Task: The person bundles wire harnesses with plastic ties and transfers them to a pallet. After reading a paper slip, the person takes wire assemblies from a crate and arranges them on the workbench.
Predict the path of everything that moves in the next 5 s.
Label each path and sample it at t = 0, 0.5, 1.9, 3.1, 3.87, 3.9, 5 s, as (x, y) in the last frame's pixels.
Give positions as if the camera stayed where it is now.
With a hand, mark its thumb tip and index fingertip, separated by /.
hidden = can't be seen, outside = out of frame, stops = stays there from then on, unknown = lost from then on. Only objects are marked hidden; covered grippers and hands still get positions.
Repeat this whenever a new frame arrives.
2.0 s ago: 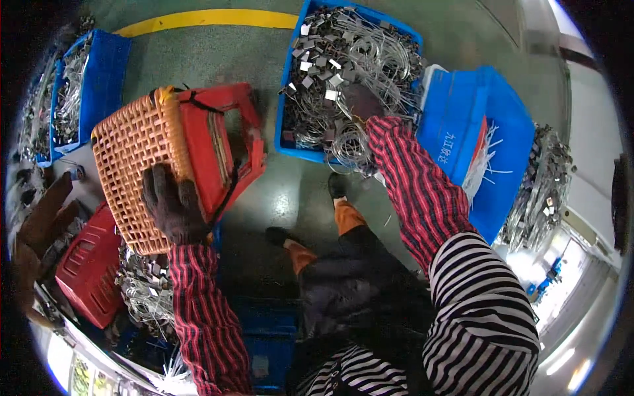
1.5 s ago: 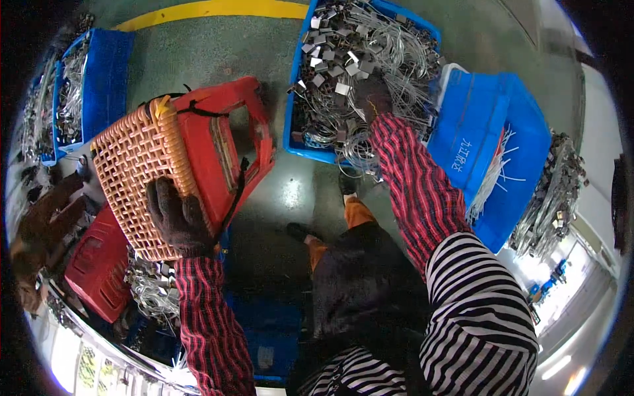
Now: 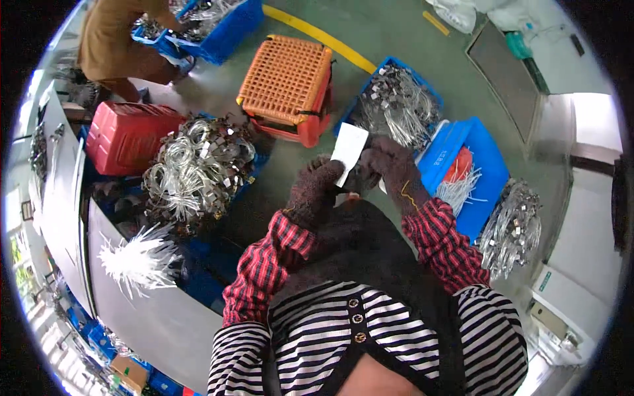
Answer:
white paper slip: (348, 151) (338, 186) (321, 204) (328, 205) (325, 204) (325, 204) (346, 173)
left hand: (340, 165)/(348, 168) (322, 200)/(326, 189) (301, 198)/(306, 193) (312, 190)/(317, 186) (308, 189)/(315, 187) (308, 189)/(315, 186) (317, 191)/(326, 191)
right hand: (368, 154)/(361, 152) (346, 186)/(350, 181) (329, 207)/(341, 202) (335, 212)/(340, 213) (333, 211)/(341, 210) (333, 211)/(341, 210) (354, 185)/(351, 183)

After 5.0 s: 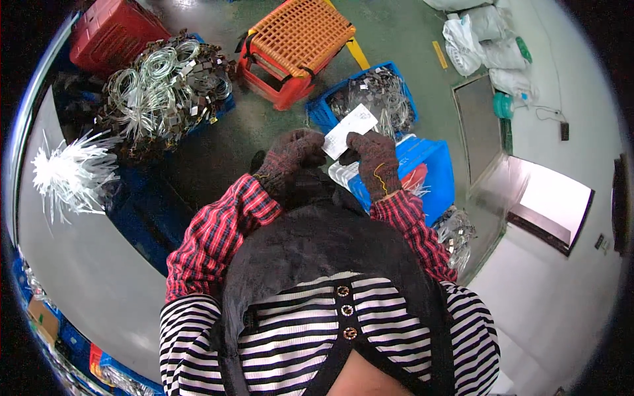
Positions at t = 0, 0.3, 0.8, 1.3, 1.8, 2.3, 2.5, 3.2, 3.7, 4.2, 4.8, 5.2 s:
white paper slip: (350, 132) (351, 133) (350, 136) (350, 140) (350, 142) (348, 140) (350, 141) (349, 143) (348, 144) (382, 168) (383, 197) hidden
left hand: (318, 137)/(323, 142) (321, 140)/(324, 143) (323, 145)/(324, 148) (322, 147)/(322, 149) (322, 150)/(324, 153) (320, 145)/(324, 148) (321, 144)/(324, 146) (320, 141)/(322, 143) (321, 142)/(321, 141) (313, 146)/(312, 151) (311, 94)/(307, 98) (317, 63)/(307, 41)
right hand: (351, 145)/(347, 144) (353, 149)/(350, 145) (354, 149)/(350, 147) (353, 150)/(350, 156) (366, 143)/(362, 150) (369, 146)/(364, 149) (368, 148)/(362, 146) (370, 149)/(366, 159) (370, 150)/(367, 158) (390, 178)/(387, 181) (389, 207)/(394, 208) (394, 144)/(396, 142)

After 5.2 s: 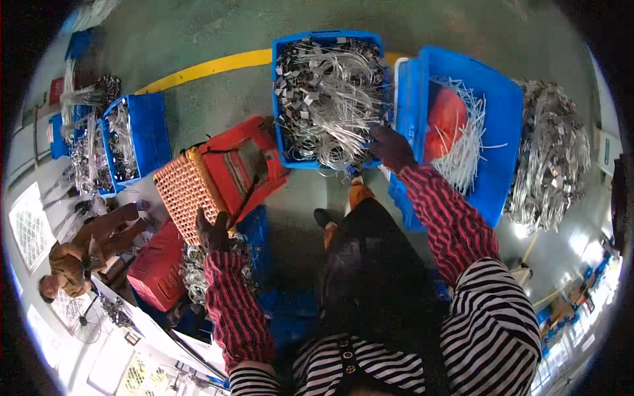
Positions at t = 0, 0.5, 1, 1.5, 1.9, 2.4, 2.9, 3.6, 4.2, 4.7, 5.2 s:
larger wire bundle with metal clips: hidden (349, 70) (349, 70) (335, 73) (329, 75) (310, 79) (341, 87) (329, 29) (235, 257) (300, 381) (320, 384)
smaller wire bundle with metal clips: hidden hidden hidden hidden hidden hidden hidden (280, 58) (225, 346) outside outside
left hand: (223, 212)/(201, 206) (224, 200)/(200, 193) (226, 199)/(201, 192) (225, 200)/(199, 195) (229, 198)/(201, 193) (227, 198)/(199, 194) (233, 192)/(203, 190) (230, 192)/(202, 187) (233, 294)/(231, 283) (319, 387)/(313, 384) (343, 381)/(340, 376)
right hand: (375, 142)/(375, 131) (344, 104)/(350, 94) (342, 97)/(352, 94) (325, 95)/(338, 91) (332, 90)/(339, 85) (316, 104)/(323, 100) (327, 126)/(331, 119) (342, 59)/(341, 68) (251, 249)/(260, 271) (290, 369)/(296, 365) (317, 383)/(312, 378)

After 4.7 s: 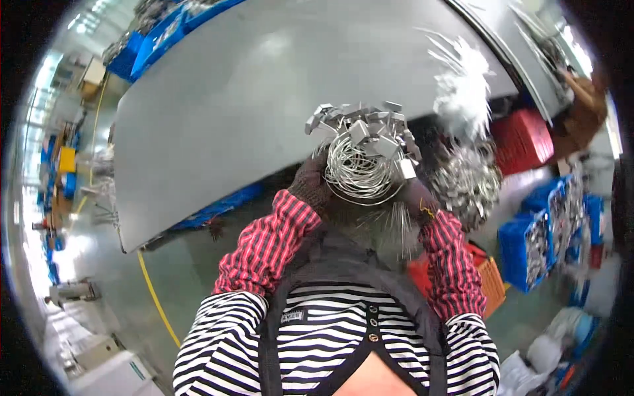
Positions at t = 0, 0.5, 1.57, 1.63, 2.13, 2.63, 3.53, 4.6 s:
larger wire bundle with metal clips: (374, 153) (307, 88) (342, 60) (335, 61) (356, 56) (334, 80) (310, 83) (316, 68)
smaller wire bundle with metal clips: (349, 158) (286, 103) (301, 89) (291, 93) (210, 100) (198, 129) stops
left hand: (337, 154)/(346, 146) (272, 115)/(279, 112) (292, 88)/(294, 85) (285, 91)/(286, 88) (190, 123)/(193, 121) (240, 130)/(232, 122) (324, 77)/(336, 78) (297, 68)/(303, 69)
right hand: (397, 178)/(384, 169) (321, 104)/(328, 100) (352, 52)/(347, 51) (348, 53)/(344, 53) (358, 56)/(356, 53) (342, 86)/(346, 76) (290, 59)/(303, 52) (316, 64)/(323, 57)

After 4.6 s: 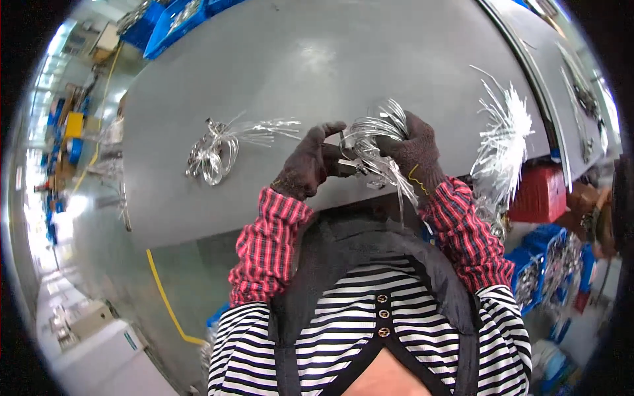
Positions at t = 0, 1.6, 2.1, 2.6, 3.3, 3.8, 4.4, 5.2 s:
larger wire bundle with metal clips: (376, 147) (238, 296) (190, 277) (232, 267) (261, 218) (260, 161) (300, 177) (400, 83)
left hand: (352, 136)/(356, 127) (207, 256)/(200, 255) (188, 263)/(190, 244) (223, 258)/(212, 240) (254, 213)/(239, 201) (278, 182)/(269, 172) (288, 171)/(283, 156) (388, 160)/(384, 147)
right hand: (376, 137)/(382, 123) (205, 267)/(207, 275) (206, 278)/(176, 244) (290, 251)/(302, 246) (327, 233)/(325, 214) (335, 229)/(324, 177) (527, 161)/(532, 159) (384, 119)/(375, 118)

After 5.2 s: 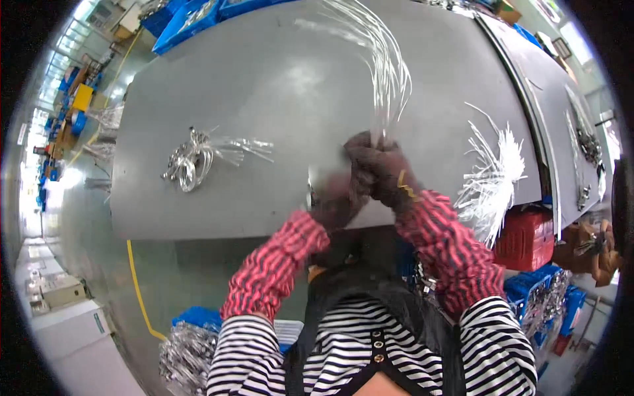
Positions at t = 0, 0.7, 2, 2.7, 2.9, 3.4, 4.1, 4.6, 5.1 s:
larger wire bundle with metal clips: (381, 114) (364, 199) (374, 116) stops
smaller wire bundle with metal clips: (196, 158) (196, 158) (196, 158) (192, 157) (198, 159) (224, 200) (289, 241) (359, 270) (380, 329)
left hand: (360, 193)/(358, 179) (387, 270)/(391, 262) (206, 185)/(183, 171) (185, 165)/(186, 158) (186, 165)/(187, 161) (217, 181)/(227, 163) (268, 188)/(296, 181) (327, 233)/(333, 230) (346, 215)/(350, 192)
right hand: (351, 151)/(344, 149) (349, 150)/(365, 143) (355, 89)/(376, 62) (194, 174)/(197, 153) (164, 188)/(153, 162) (220, 188)/(233, 176) (286, 255)/(297, 243) (371, 344)/(360, 328) (418, 339)/(396, 340)

